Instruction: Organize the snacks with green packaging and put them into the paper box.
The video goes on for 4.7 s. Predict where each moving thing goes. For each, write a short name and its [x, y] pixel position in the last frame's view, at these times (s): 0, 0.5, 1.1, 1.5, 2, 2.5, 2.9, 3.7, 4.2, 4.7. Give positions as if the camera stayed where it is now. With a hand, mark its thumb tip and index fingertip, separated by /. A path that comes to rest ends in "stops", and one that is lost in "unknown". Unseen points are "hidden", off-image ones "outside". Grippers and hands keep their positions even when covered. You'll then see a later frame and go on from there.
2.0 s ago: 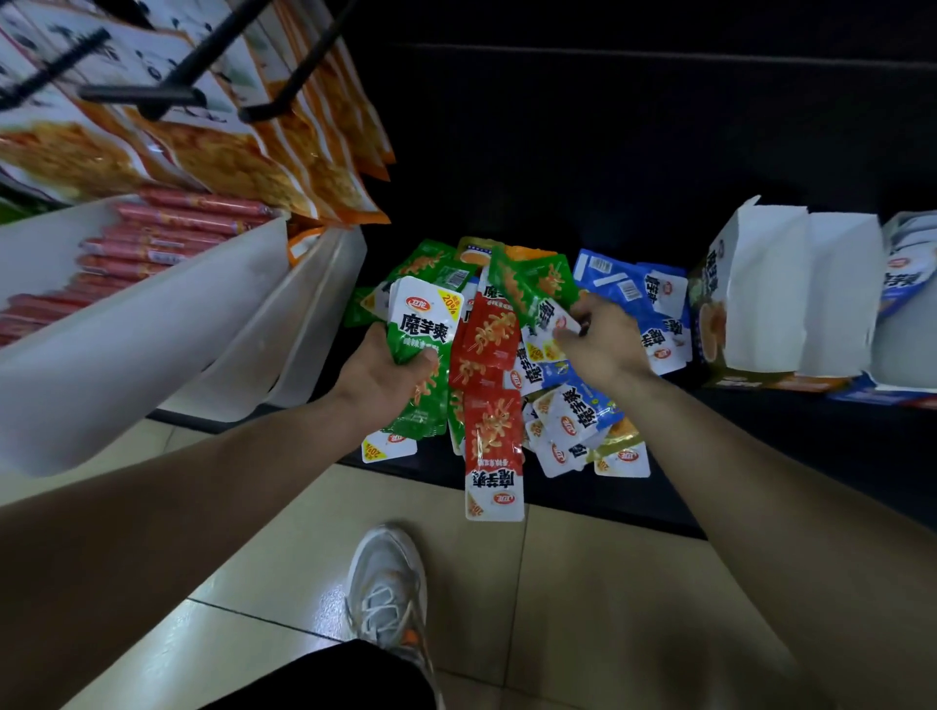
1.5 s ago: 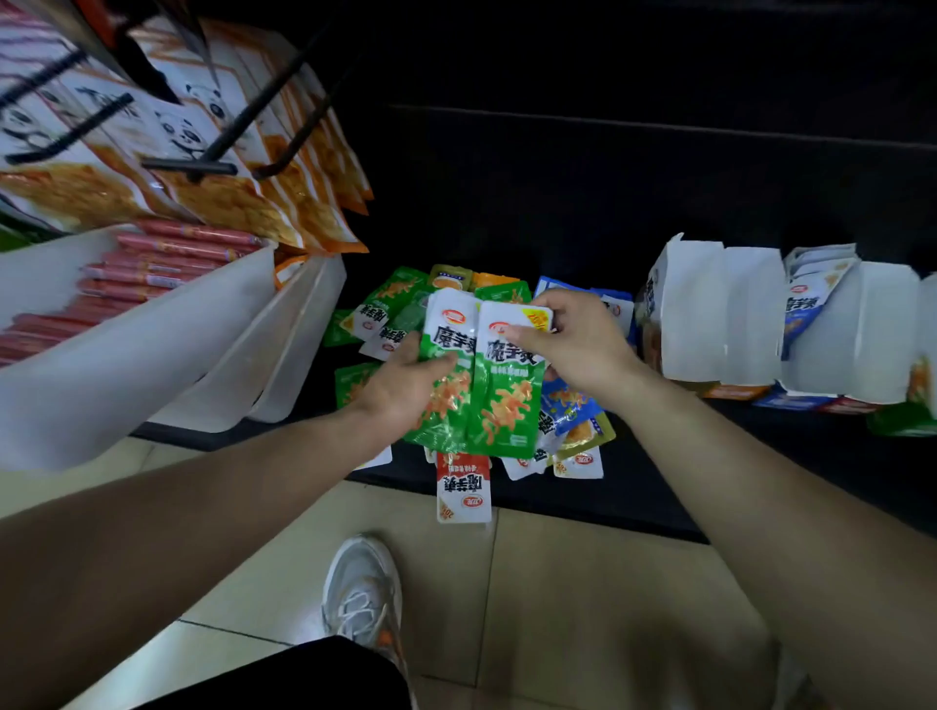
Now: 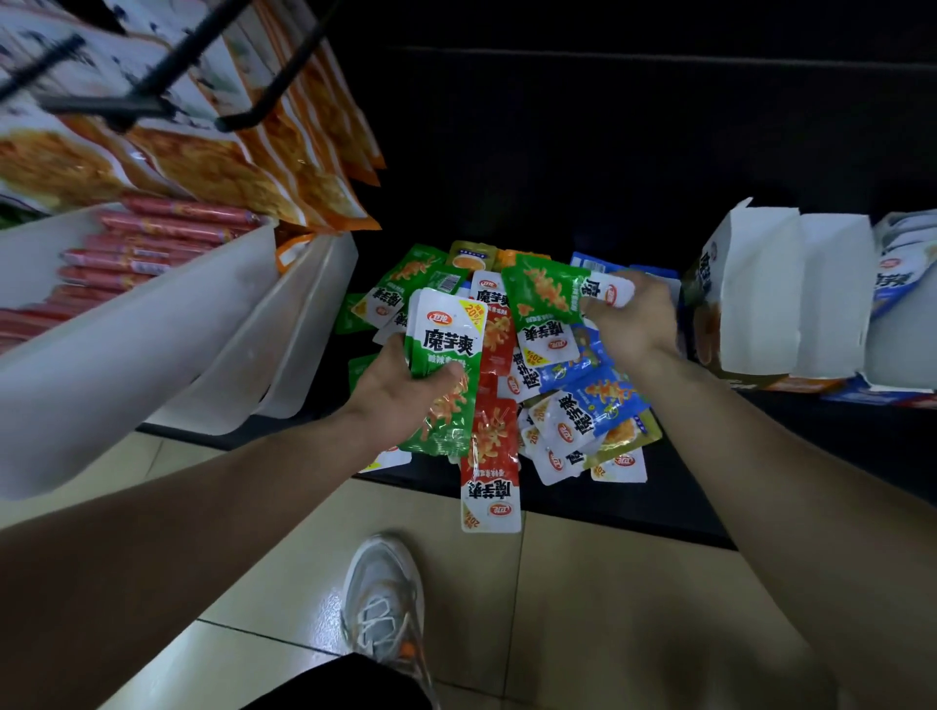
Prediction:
stack of green snack packets: [438, 373] [574, 359] outside outside outside outside outside outside outside outside
green snack packet: [444, 370] [590, 354] outside outside outside outside outside hidden hidden hidden
left hand: [458, 363]/[437, 344] [696, 335]/[561, 272] unknown
right hand: [585, 295]/[600, 281] [856, 325]/[846, 309] unknown

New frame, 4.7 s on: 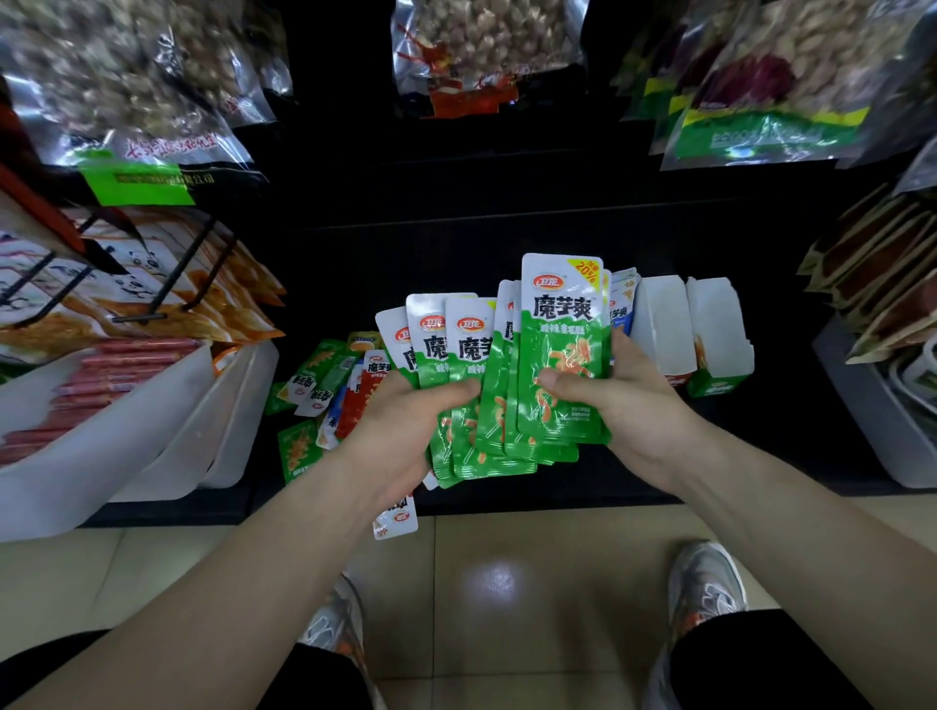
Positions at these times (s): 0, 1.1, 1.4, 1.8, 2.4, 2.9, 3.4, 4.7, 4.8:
stack of green snack packets: [471, 384] [558, 368] [635, 377] [662, 374] [698, 290] [729, 288] [723, 298] [714, 301] [714, 301]
green snack packet: [564, 348] [577, 353] [647, 370] [676, 372] [707, 289] [742, 287] [732, 300] [717, 305] [717, 305]
left hand: [503, 373]/[458, 373] [582, 372]/[556, 355] [657, 396]/[646, 376] [689, 379]/[683, 377] [730, 294]/[695, 293] [743, 304]/[725, 280] [731, 315]/[710, 285] [635, 321]/[627, 281] [597, 334]/[584, 293]
right hand: [537, 384]/[550, 339] [585, 383]/[563, 362] [663, 390]/[637, 378] [807, 392]/[799, 399] [739, 385]/[743, 343] [713, 392]/[707, 364] [712, 394]/[709, 367] [705, 349]/[707, 313] [693, 338]/[691, 302]

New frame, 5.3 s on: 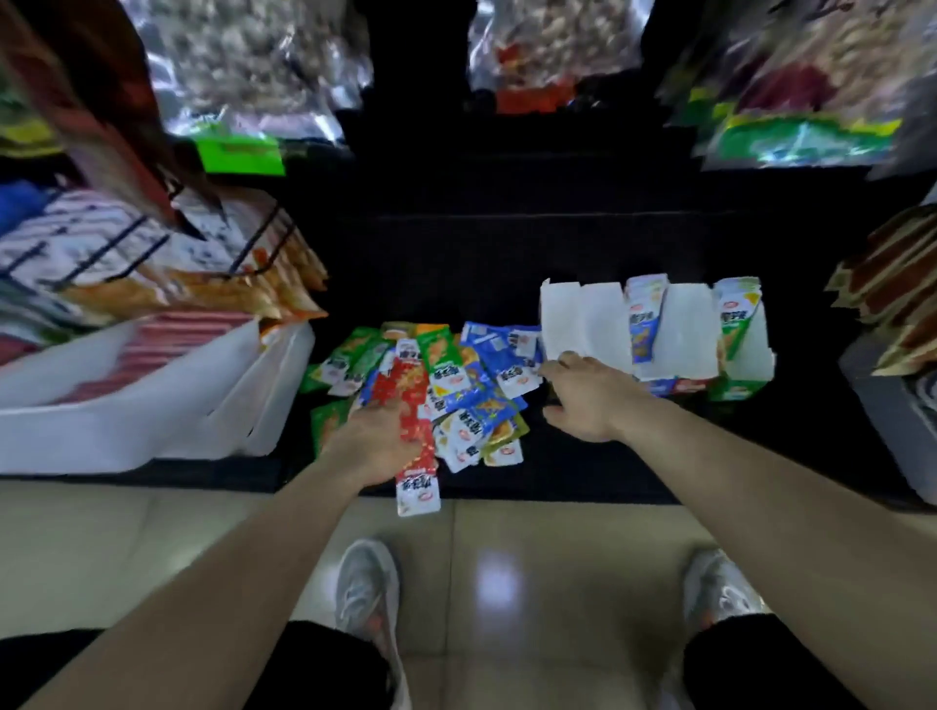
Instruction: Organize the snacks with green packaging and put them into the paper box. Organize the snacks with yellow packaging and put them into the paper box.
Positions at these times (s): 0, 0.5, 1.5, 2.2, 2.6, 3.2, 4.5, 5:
blue snack packet: [476, 422] [476, 422] [447, 431] [415, 444] [443, 442] [424, 442] [442, 454] [461, 379]
blue snack packet: hidden hidden hidden [486, 446] [479, 429] [439, 433] [468, 451] [489, 387]
blue snack packet: [505, 363] [505, 363] [505, 363] [505, 363] [505, 363] [501, 381] [554, 437] [568, 383]
stack of blue snack packets: hidden hidden hidden hidden hidden [434, 436] [460, 451] [479, 384]
left hand: [429, 441]/[407, 408] [434, 491]/[413, 448] [448, 441]/[438, 429] [416, 442]/[409, 440] [438, 439]/[439, 427] [430, 430]/[421, 421] [460, 444]/[451, 440] [483, 371]/[452, 342]
right hand: [542, 407]/[541, 363] [481, 432]/[468, 405] [464, 422]/[468, 421] [495, 450]/[503, 418] [484, 429]/[488, 426] [501, 431]/[508, 401] [561, 464]/[586, 435] [576, 356]/[579, 356]

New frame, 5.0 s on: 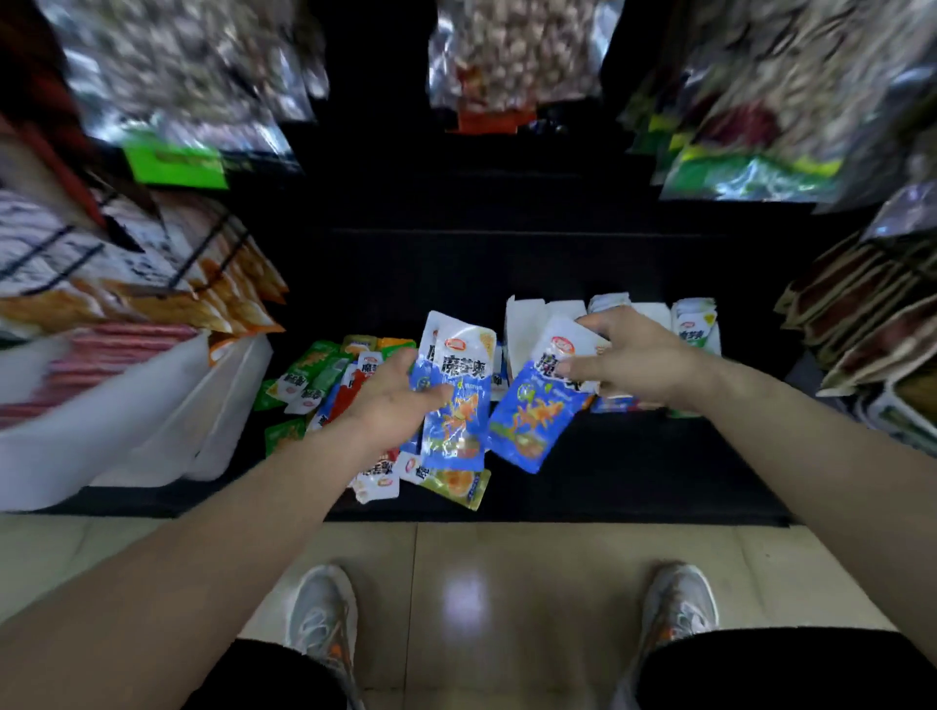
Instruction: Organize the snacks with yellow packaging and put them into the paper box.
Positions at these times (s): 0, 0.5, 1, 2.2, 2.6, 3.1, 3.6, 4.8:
blue snack packet: [430, 384] [405, 372] hidden hidden hidden hidden hidden hidden
blue snack packet: [460, 395] [424, 385] hidden hidden hidden hidden hidden hidden
blue snack packet: [545, 395] [444, 425] [320, 397] [359, 418] [390, 402] hidden hidden hidden
blue snack packet: [433, 393] [433, 393] [433, 393] [449, 407] [432, 380] [386, 410] [385, 400] [365, 421]
blue snack packet: [454, 344] [454, 344] [454, 344] [454, 344] [455, 343] [456, 343] [450, 390] [453, 448]
stack of blue snack packets: [449, 392] [427, 405] [323, 402] [357, 430] [387, 411] [385, 411] [383, 401] [364, 423]
left hand: [453, 379]/[421, 345] [412, 377]/[425, 374] [351, 408]/[321, 373] [377, 428]/[362, 412] [392, 386]/[377, 389] [396, 396]/[385, 396] [393, 386]/[385, 387] [379, 406]/[367, 410]
right hand: [555, 368]/[557, 366] [458, 379]/[484, 330] [456, 368]/[456, 368] [464, 408]/[462, 394] [434, 403]/[428, 393] [449, 379]/[456, 347] [458, 409]/[467, 377] [457, 449]/[492, 417]

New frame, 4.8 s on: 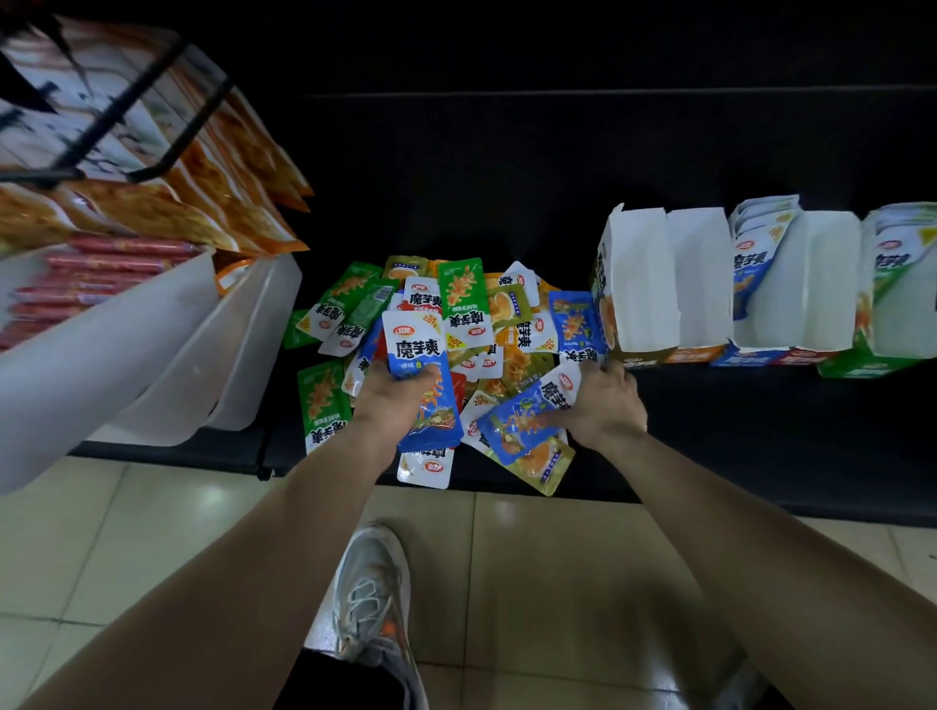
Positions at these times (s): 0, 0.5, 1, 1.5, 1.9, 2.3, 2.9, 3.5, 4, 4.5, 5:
blue snack packet: [422, 379] [535, 354] [680, 398] [691, 319] [729, 292] hidden hidden hidden hidden hidden hidden
blue snack packet: [530, 413] [747, 430] outside [847, 317] [873, 303] [879, 299] [881, 280] [897, 301] outside [792, 250] [802, 257]
stack of blue snack packets: [420, 382] [532, 362] [758, 432] [742, 329] [723, 308] [730, 311] [710, 292] [811, 291] outside [786, 250] [794, 256]
left hand: [439, 363]/[423, 364] [579, 338]/[558, 317] [791, 368]/[742, 336] [749, 280]/[725, 270] [731, 285]/[713, 259] [741, 313]/[735, 255] [676, 300]/[675, 271] [832, 248]/[783, 246] outside [807, 269]/[772, 241] [803, 280]/[780, 247]
right hand: [536, 417]/[582, 376] [723, 344]/[687, 313] [927, 443]/[874, 360] [786, 357]/[788, 286] [798, 340]/[800, 293] [817, 332]/[794, 276] [807, 313]/[817, 251] [851, 310]/[836, 265] outside [908, 349]/[882, 353] [807, 338]/[791, 316]

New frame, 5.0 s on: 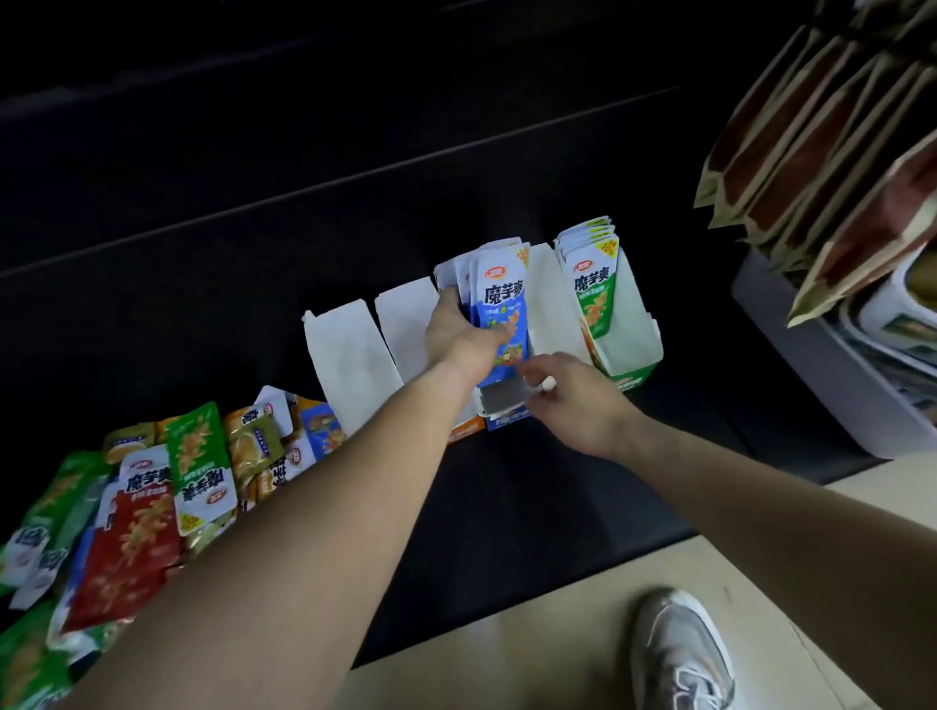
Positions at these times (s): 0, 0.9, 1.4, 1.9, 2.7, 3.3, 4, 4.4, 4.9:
blue snack packet: [501, 310] [492, 349] [483, 347] stops
stack of blue snack packets: [493, 312] [487, 340] [476, 332] stops
yellow snack packet: [312, 623] [312, 623] [312, 623] [312, 623] [278, 619] [158, 663] [174, 640] [193, 614] [152, 650]
yellow snack packet: hidden hidden hidden [320, 515] [320, 515] [325, 526] [361, 531] [287, 600] [183, 615]
yellow snack packet: hidden hidden hidden hidden hidden [257, 636] [257, 636] [277, 607] [298, 578]
left hand: [513, 330]/[483, 304] [502, 340]/[470, 287] [451, 339]/[425, 294] outside/[103, 620] outside [128, 696]/[126, 650] [138, 666]/[138, 613] [142, 619]/[158, 570] [128, 657]/[107, 602]
right hand: [530, 392]/[516, 370] [529, 397]/[521, 377] [520, 401]/[513, 374] [246, 574]/[279, 517] [259, 641]/[272, 631] [319, 621]/[315, 562] [356, 558]/[359, 536] [232, 600]/[239, 593] [329, 647]/[321, 581]

